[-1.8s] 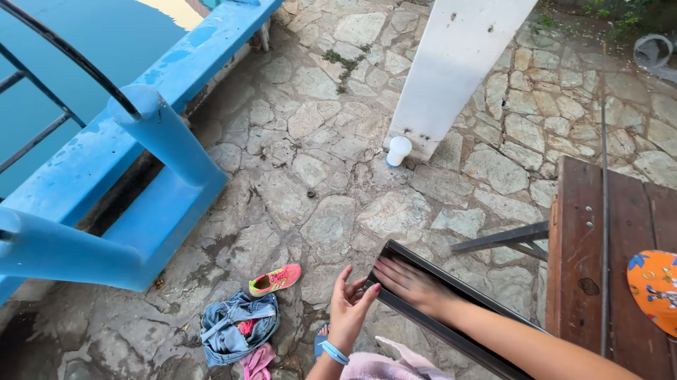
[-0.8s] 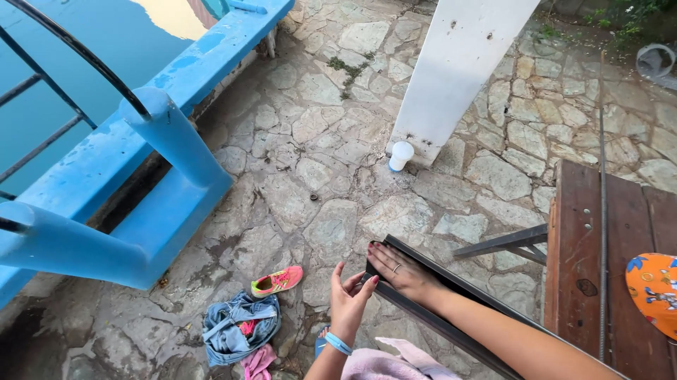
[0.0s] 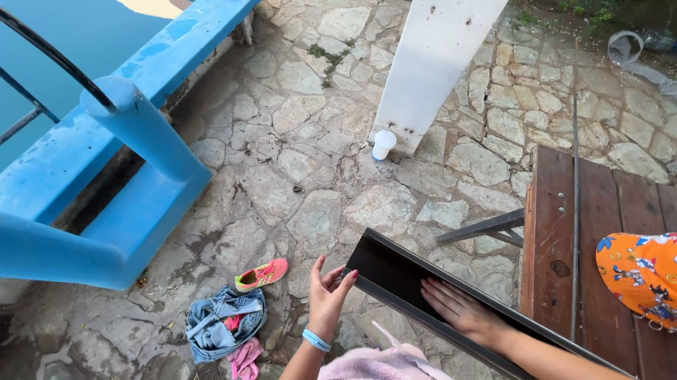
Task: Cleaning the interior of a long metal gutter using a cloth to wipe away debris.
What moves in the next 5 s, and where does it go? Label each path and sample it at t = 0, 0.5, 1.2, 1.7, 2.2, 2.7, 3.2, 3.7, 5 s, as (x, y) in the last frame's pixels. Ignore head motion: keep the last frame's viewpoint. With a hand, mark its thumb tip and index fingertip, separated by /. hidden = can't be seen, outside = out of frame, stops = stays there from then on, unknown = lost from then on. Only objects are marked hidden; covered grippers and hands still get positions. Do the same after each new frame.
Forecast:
dark brown sandpaper sheet: (439, 297) (434, 290) (371, 251) (366, 247) (361, 247) (356, 242) (371, 249) (367, 241) (398, 269)
right hand: (452, 315)/(419, 290) (444, 308)/(413, 285) (372, 272)/(360, 247) (382, 259)/(354, 246) (379, 259)/(350, 245) (366, 256)/(344, 242) (373, 275)/(357, 248) (393, 257)/(354, 239) (414, 286)/(377, 264)

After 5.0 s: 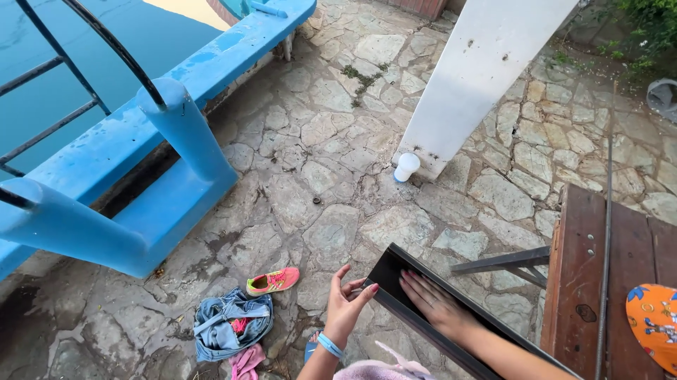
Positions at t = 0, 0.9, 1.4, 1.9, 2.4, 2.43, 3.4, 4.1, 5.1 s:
dark brown sandpaper sheet: (417, 288) (429, 301) (437, 313) (428, 309) (431, 304) (431, 304) (435, 296) (406, 277) (435, 306)
right hand: (432, 308)/(397, 281) (439, 320)/(412, 295) (443, 330)/(417, 310) (435, 321)/(411, 303) (440, 322)/(410, 298) (442, 324)/(414, 301) (461, 318)/(419, 288) (429, 297)/(395, 270) (450, 329)/(417, 299)

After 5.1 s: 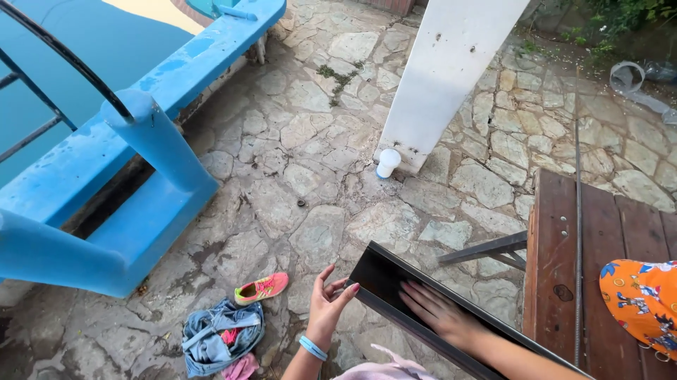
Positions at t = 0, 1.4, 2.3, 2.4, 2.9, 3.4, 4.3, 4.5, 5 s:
dark brown sandpaper sheet: (417, 299) (379, 279) (391, 281) (395, 292) (381, 286) (376, 271) (391, 278) (423, 304) (401, 297)
right hand: (433, 320)/(399, 293) (384, 318)/(360, 291) (397, 299)/(375, 282) (402, 308)/(378, 294) (392, 303)/(365, 289) (387, 294)/(363, 274) (406, 298)/(376, 279) (429, 322)/(403, 306) (403, 319)/(382, 301)

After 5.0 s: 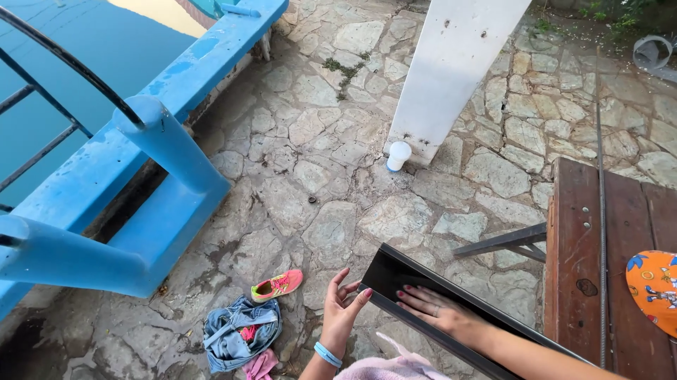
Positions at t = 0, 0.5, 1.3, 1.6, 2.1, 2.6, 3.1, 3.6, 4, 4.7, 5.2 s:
dark brown sandpaper sheet: (416, 300) (449, 313) (503, 338) (518, 351) (468, 327) (448, 320) (434, 308) (445, 286) (500, 341) outside outside
left hand: (369, 291)/(349, 269) (368, 292)/(347, 269) (365, 290)/(348, 269) (364, 291)/(346, 271) (363, 291)/(347, 270) (349, 281)/(349, 266) (323, 264)/(326, 251) (355, 257)/(362, 240) (445, 301)/(462, 280) outside outside
right hand: (419, 322)/(397, 304) (455, 329)/(429, 312) (520, 359)/(485, 337) (525, 374)/(504, 350) (474, 338)/(457, 330) (446, 311)/(435, 305) (446, 303)/(437, 289) (498, 304)/(496, 295) outside outside outside

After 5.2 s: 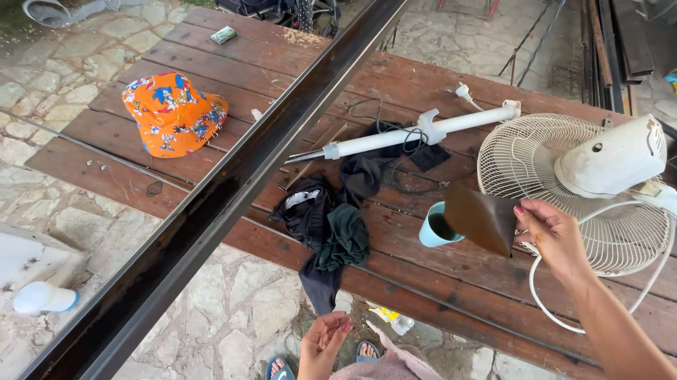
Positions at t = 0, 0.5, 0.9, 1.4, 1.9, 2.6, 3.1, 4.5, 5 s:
dark brown sandpaper sheet: (481, 218) (479, 218) (473, 221) (450, 222) (445, 220) (445, 220) hidden hidden hidden
dark green cloth: (344, 237) (344, 237) (344, 237) (347, 230) (339, 234) (247, 308) (154, 229) (202, 192) (138, 282)
left hand: (343, 327)/(343, 314) (361, 304)/(361, 292) (361, 264)/(354, 244) (351, 243)/(335, 234) (322, 226)/(323, 230) (222, 339)/(191, 305) (71, 282)/(53, 247) (193, 234)/(212, 209) (113, 334)/(139, 305)
right hand: (519, 215)/(517, 201) (521, 211)/(512, 193) (506, 201)/(509, 218) (455, 207)/(447, 197) (435, 224)/(441, 189) (267, 277)/(240, 262) (182, 175)/(178, 174) (246, 182)/(244, 166) (207, 188)/(204, 177)

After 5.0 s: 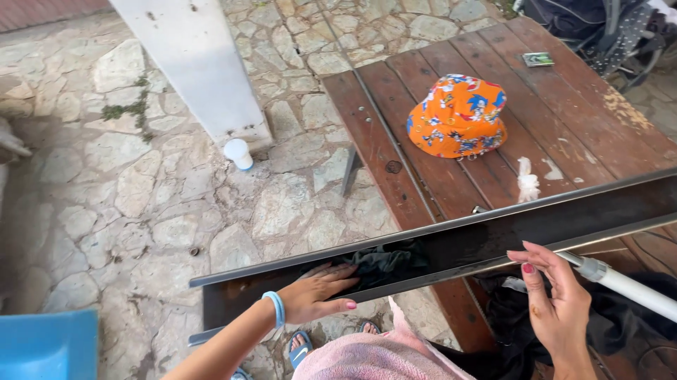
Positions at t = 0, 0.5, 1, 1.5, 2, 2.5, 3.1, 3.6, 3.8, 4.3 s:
dark green cloth: (376, 264) (282, 289) (241, 304) (245, 311) (64, 356) (157, 295) (174, 306) (250, 301) (264, 299) (237, 300)
left hand: (353, 304)/(359, 278) (247, 321)/(262, 305) (205, 314)/(201, 324) (233, 313)/(232, 315) (103, 339)/(89, 369) (187, 316)/(160, 340) (200, 322)/(206, 312) (299, 307)/(320, 294) (281, 308)/(316, 299) (227, 306)/(260, 293)
right hand: (528, 264)/(524, 246) (476, 286)/(472, 265) (411, 293)/(408, 276) (359, 298)/(363, 276) (364, 288)/(370, 272) (359, 288)/(362, 271) (380, 282)/(386, 262) (382, 305)/(388, 283) (381, 312)/(384, 289) (383, 317)/(383, 299)

